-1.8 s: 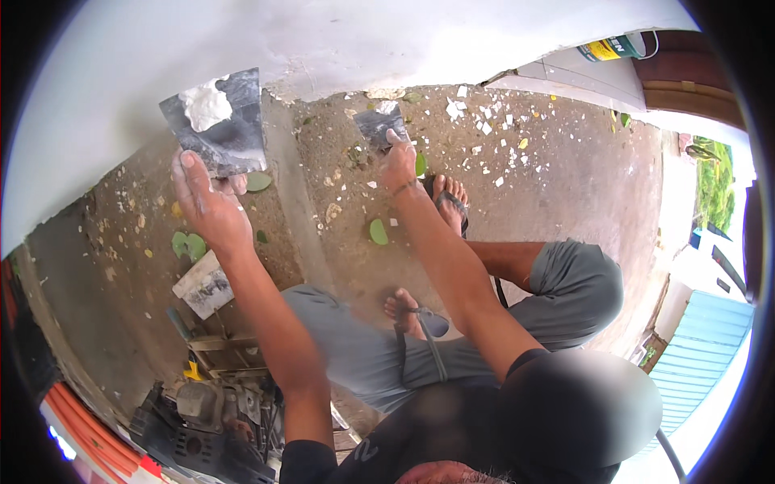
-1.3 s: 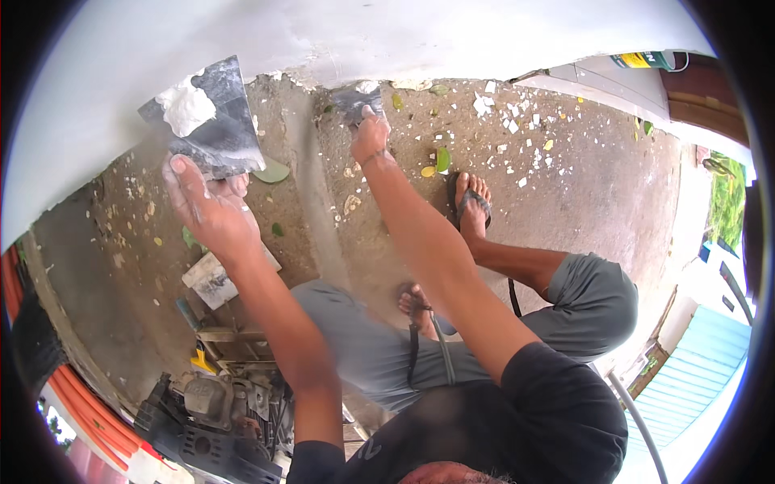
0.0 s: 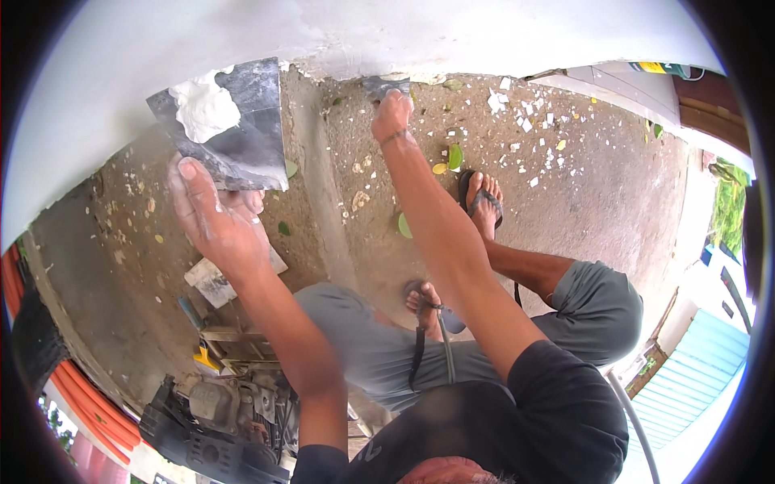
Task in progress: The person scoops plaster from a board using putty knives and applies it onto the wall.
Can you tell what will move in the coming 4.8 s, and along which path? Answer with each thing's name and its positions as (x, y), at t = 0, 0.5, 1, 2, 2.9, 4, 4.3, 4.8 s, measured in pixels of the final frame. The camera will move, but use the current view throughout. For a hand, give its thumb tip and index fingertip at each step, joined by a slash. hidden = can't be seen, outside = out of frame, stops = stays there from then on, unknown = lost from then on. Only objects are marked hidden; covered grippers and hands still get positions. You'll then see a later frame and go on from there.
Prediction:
wide metal putty blade with a lump of white plaster: (228, 126) (222, 136) (204, 144) (220, 136) (217, 136) (248, 121) (343, 134) (339, 121)
dark metal putty scraper blade: (387, 88) (365, 83) (371, 114) (328, 83) (370, 98) (472, 56) (540, 110) (621, 166)
left hand: (180, 167)/(193, 151) (175, 173)/(196, 155) (165, 183)/(189, 166) (177, 169)/(201, 152) (173, 171)/(196, 158) (203, 147)/(220, 131) (290, 143)/(307, 124) (285, 130)/(297, 112)
right hand: (384, 95)/(384, 95) (371, 71)/(365, 65) (378, 115)/(373, 108) (334, 68)/(328, 63) (374, 98)/(371, 92) (501, 77)/(481, 42) (558, 159)/(555, 119) (639, 207)/(628, 162)

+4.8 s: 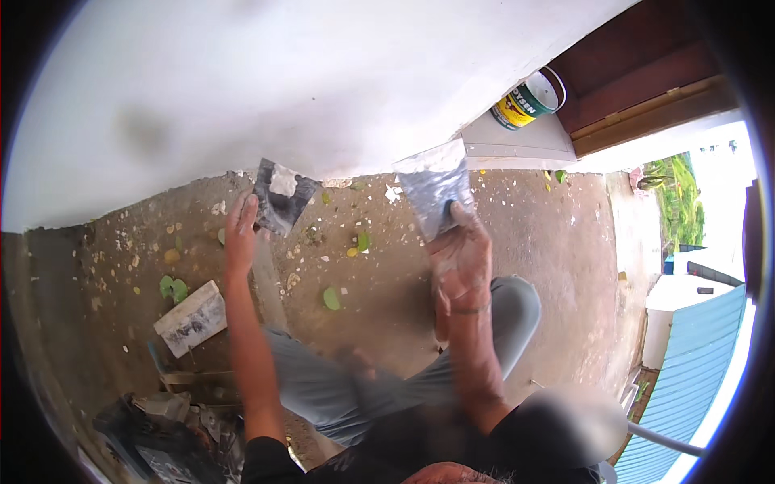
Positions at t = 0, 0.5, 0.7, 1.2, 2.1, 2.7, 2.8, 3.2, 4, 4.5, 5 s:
wide metal putty blade with a lump of white plaster: (281, 196) (220, 183) (231, 250) (330, 301) (308, 282) (336, 287) (335, 293) (327, 295) (325, 291) (327, 288) (327, 295)
dark metal putty scraper blade: (436, 185) (406, 171) (378, 181) (348, 187) (386, 170) (324, 135) (293, 139) (329, 130) (330, 131) (284, 129) (294, 132)
left hand: (251, 197)/(259, 190) (191, 200)/(195, 191) (207, 272)/(211, 263) (317, 321)/(317, 309) (307, 304)/(312, 294) (333, 306)/(334, 295) (330, 310)/(331, 298) (323, 313)/(324, 301) (319, 309)/(319, 297) (322, 307)/(323, 295) (322, 314)/(321, 300)
right hand: (457, 204)/(446, 182) (425, 169)/(410, 160) (396, 181)/(379, 170) (361, 174)/(343, 172) (391, 173)/(381, 164) (338, 140)/(314, 142) (315, 143)/(293, 142) (343, 137)/(327, 133) (344, 142)/(329, 135) (307, 140)/(289, 133) (317, 145)/(300, 138)

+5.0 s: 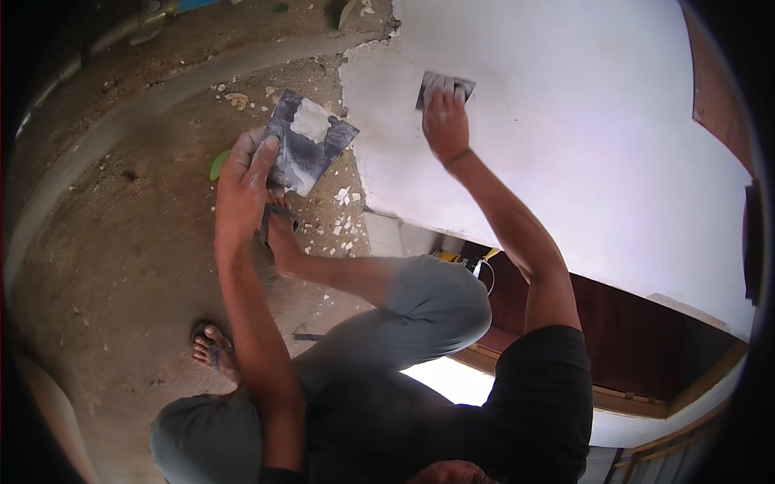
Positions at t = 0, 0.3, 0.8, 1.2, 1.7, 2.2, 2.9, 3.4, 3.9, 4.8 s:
wide metal putty blade with a lump of white plaster: (308, 140) (310, 137) (300, 134) (301, 133) (296, 133) (295, 145) (289, 144) (288, 140) (285, 137) (296, 135)
dark metal putty scraper blade: (444, 91) (449, 121) (432, 138) (433, 139) (470, 123) (413, 129) (327, 174) (417, 119) (413, 143) (425, 178)
left hand: (274, 138)/(284, 135) (274, 133)/(284, 130) (262, 132)/(272, 126) (267, 131)/(277, 127) (263, 132)/(272, 131) (267, 141)/(272, 138) (265, 140)/(266, 145) (255, 140)/(260, 147) (253, 136)/(258, 139) (261, 134)/(265, 134)
right hand: (430, 111)/(435, 96) (439, 135)/(439, 118) (421, 151)/(420, 134) (421, 151)/(424, 136) (463, 139)/(468, 121) (414, 152)/(406, 122) (353, 187)/(315, 165) (410, 139)/(404, 118) (406, 165)/(405, 147) (414, 189)/(418, 173)

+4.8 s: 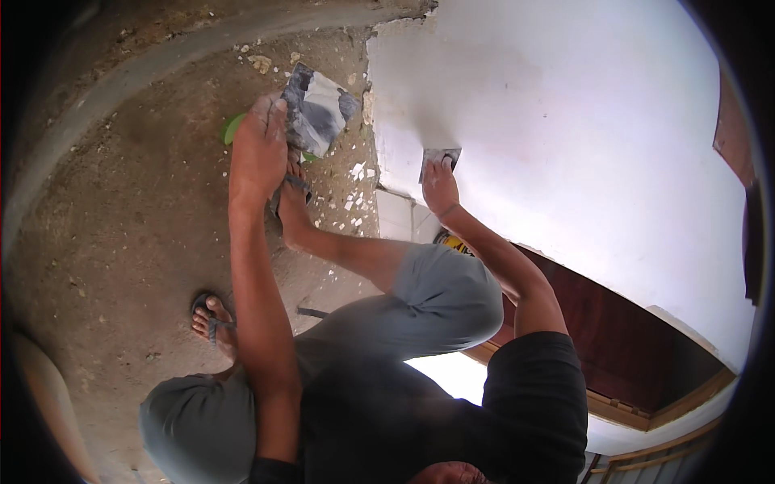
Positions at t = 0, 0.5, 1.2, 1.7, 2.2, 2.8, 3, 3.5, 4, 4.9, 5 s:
wide metal putty blade with a lump of white plaster: (317, 110) (315, 117) (320, 113) (331, 120) (327, 113) (327, 108) (322, 111) (326, 114) (337, 111) (318, 103) (319, 101)
dark metal putty scraper blade: (440, 163) (423, 141) (446, 167) (453, 146) (494, 122) (461, 141) (486, 108) (531, 98) (524, 65) (429, 176) (432, 178)
left hand: (280, 106)/(283, 106) (283, 108)/(287, 105) (280, 105)/(284, 104) (293, 111)/(299, 110) (289, 108)/(296, 103) (284, 99)/(290, 97) (279, 103)/(283, 100) (286, 104)/(293, 103) (289, 103)/(298, 98) (277, 97)/(284, 94) (280, 97)/(287, 95)
right hand: (427, 173)/(433, 158) (418, 163)/(418, 150) (429, 177)/(433, 165) (442, 162)/(446, 149) (484, 142)/(482, 126) (447, 154)/(453, 141) (475, 136)/(476, 119) (507, 110)/(519, 96) (496, 83)/(504, 65) (416, 194)/(419, 182) (419, 189)/(421, 177)

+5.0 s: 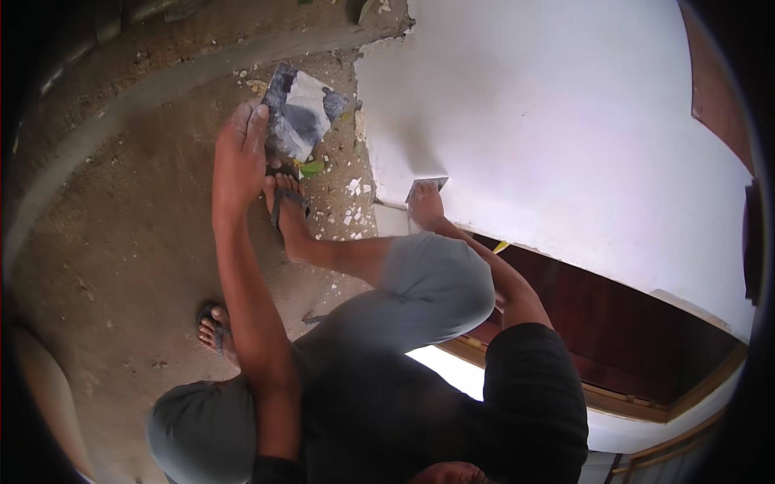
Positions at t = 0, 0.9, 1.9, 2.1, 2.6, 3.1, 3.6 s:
wide metal putty blade with a lump of white plaster: (302, 111) (319, 124) (301, 117) (323, 113) (295, 120) (289, 121) (269, 110)
dark metal putty scraper blade: (426, 188) (369, 111) (325, 120) (357, 92) (342, 111) (354, 115) (329, 127)
left hand: (268, 109)/(275, 109) (290, 121)/(298, 112) (284, 141)/(282, 120) (291, 151)/(294, 124) (269, 119)/(273, 113) (259, 124)/(262, 115) (242, 117)/(241, 108)
right hand: (414, 200)/(416, 188) (381, 118)/(365, 105) (336, 130)/(323, 119) (369, 106)/(358, 89) (364, 115)/(356, 121) (360, 124)/(356, 115) (347, 130)/(337, 119)

